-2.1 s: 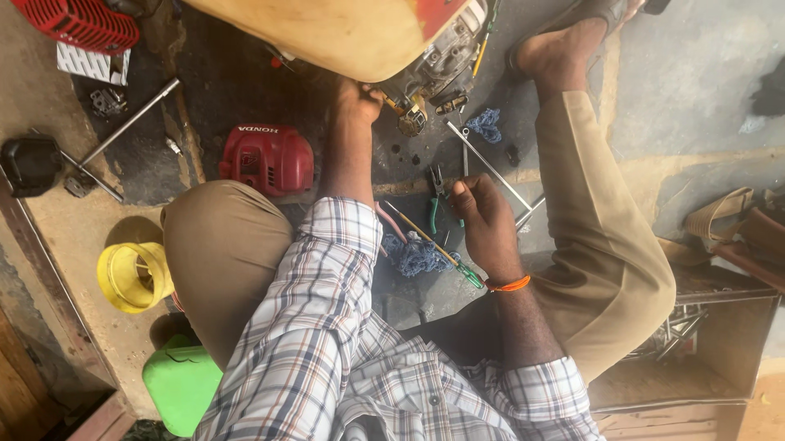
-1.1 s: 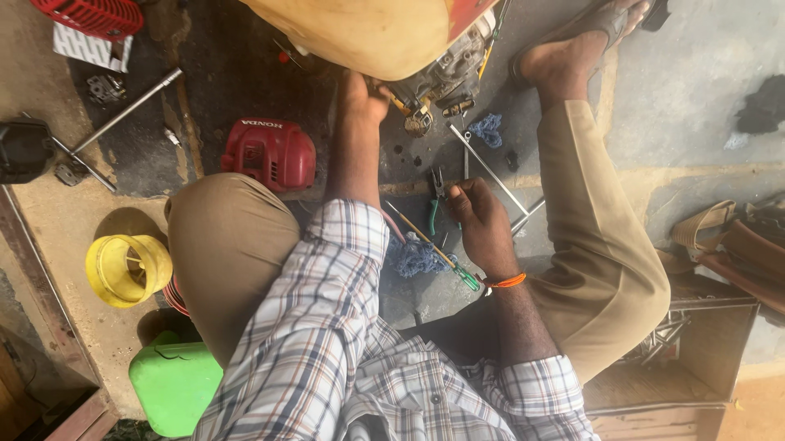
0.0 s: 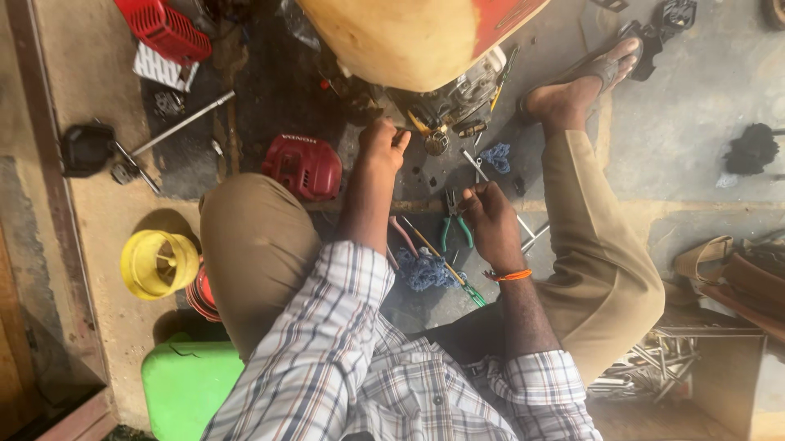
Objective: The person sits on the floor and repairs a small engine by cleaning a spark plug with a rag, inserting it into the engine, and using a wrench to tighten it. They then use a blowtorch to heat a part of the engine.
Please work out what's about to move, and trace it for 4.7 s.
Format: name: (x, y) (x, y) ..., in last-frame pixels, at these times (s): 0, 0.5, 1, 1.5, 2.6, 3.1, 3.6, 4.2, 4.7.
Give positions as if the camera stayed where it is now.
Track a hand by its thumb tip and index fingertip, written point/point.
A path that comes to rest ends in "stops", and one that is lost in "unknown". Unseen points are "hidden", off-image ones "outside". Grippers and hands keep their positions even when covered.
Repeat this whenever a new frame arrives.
small metal bolt: hidden (486, 179) (490, 295) (470, 332) (474, 213) hidden hidden hidden hidden
left hand: (389, 113)/(391, 109) (459, 165)/(473, 151) (482, 301)/(491, 278) (460, 353)/(467, 333) (465, 210)/(475, 206) (413, 93)/(412, 94) (403, 59)/(386, 60) (404, 70)/(388, 68) (404, 75)/(387, 74)
right hand: (465, 193)/(468, 200) (493, 200)/(490, 193) (485, 305)/(499, 292) (481, 334)/(476, 326) (467, 205)/(465, 198) (529, 155)/(531, 148) (555, 133)/(558, 131) (546, 131)/(549, 129) (541, 126)/(546, 125)

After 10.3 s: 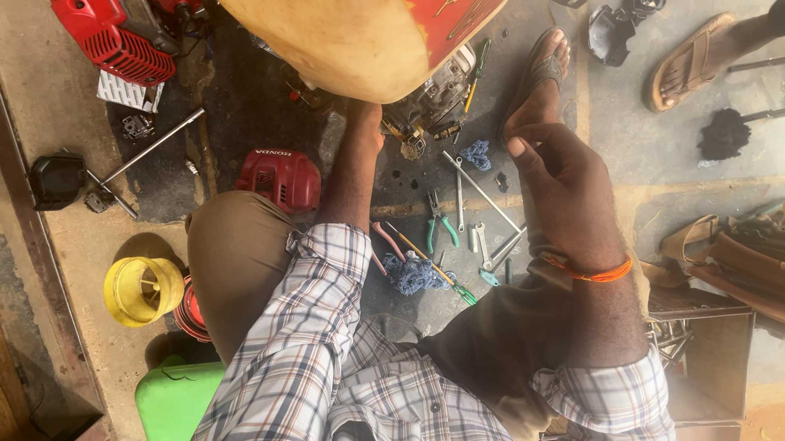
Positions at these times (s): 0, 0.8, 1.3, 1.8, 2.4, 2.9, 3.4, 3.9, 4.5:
right hand: (511, 147)/(518, 143) (506, 156)/(510, 147) (429, 221)/(423, 216) (406, 120)/(403, 106) (377, 105)/(378, 84) (376, 103)/(376, 85) stops

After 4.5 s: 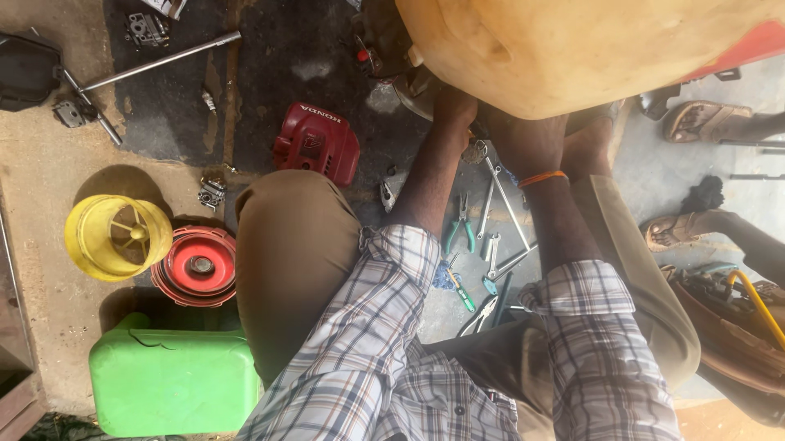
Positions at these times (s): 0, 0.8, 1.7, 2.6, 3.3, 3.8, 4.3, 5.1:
left hand: (471, 75)/(468, 78) (475, 75)/(470, 76) (473, 73)/(467, 74) (467, 72)/(461, 65) (471, 76)/(438, 66) (443, 105)/(431, 110) (440, 106)/(440, 106) (447, 52)/(436, 40)
right hand: (483, 99)/(493, 74) (487, 99)/(492, 76) (489, 103)/(493, 75) (486, 105)/(492, 77) (597, 236)/(600, 202) (604, 237)/(611, 193) (615, 247)/(619, 206) (603, 246)/(604, 194)

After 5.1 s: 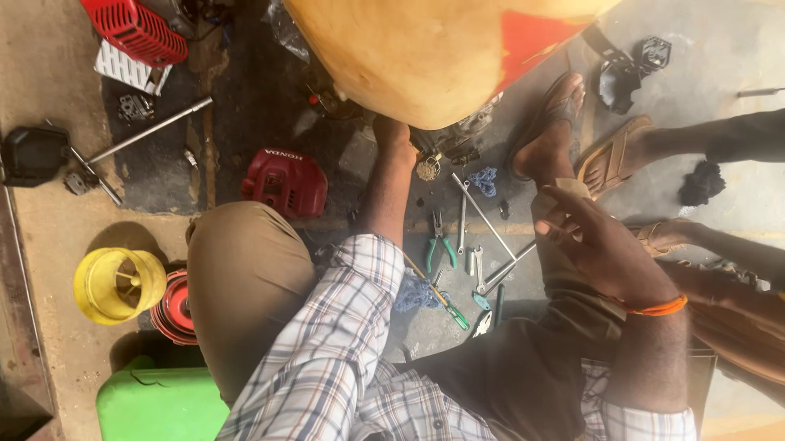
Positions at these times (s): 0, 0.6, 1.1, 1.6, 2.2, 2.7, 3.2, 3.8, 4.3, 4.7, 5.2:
left hand: (394, 83)/(389, 74) (403, 79)/(387, 75) (401, 86)/(392, 91) (402, 84)/(389, 82) (405, 84)/(390, 85) (404, 87)/(390, 94) (402, 107)/(399, 98) (411, 130)/(407, 119) (425, 139)/(420, 113) (418, 141)/(424, 106) (421, 136)/(421, 101)
right hand: (553, 235)/(544, 184) (559, 238)/(543, 183) (556, 236)/(544, 182) (552, 233)/(544, 181) (553, 233)/(542, 181) (546, 233)/(538, 181) (537, 244)/(543, 207) (515, 272)/(527, 231) (542, 229)/(544, 185) (547, 228)/(544, 184) (526, 214)/(521, 185)

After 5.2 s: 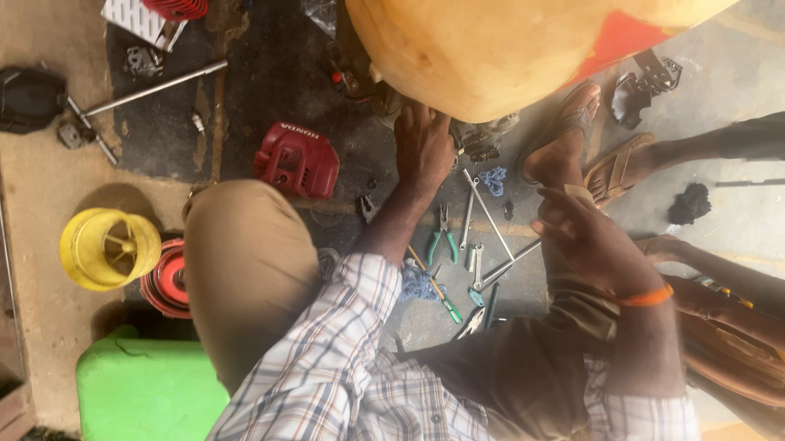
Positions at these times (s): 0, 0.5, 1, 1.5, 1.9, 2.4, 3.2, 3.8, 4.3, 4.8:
left hand: (436, 132)/(442, 97) (442, 134)/(443, 103) (466, 120)/(443, 101) (452, 127)/(443, 104) (455, 123)/(442, 104) (454, 126)/(441, 103) (455, 133)/(442, 103) (452, 136)/(444, 104) (453, 124)/(442, 94) (323, 72)/(336, 88)
right hand: (539, 222)/(536, 193) (479, 142)/(488, 144) (461, 126)/(466, 119) (459, 124)/(469, 122) (467, 137)/(462, 138) (469, 142)/(461, 131) (464, 142)/(457, 128) (469, 141)/(458, 129) (462, 139)/(456, 135) (491, 159)/(491, 139)

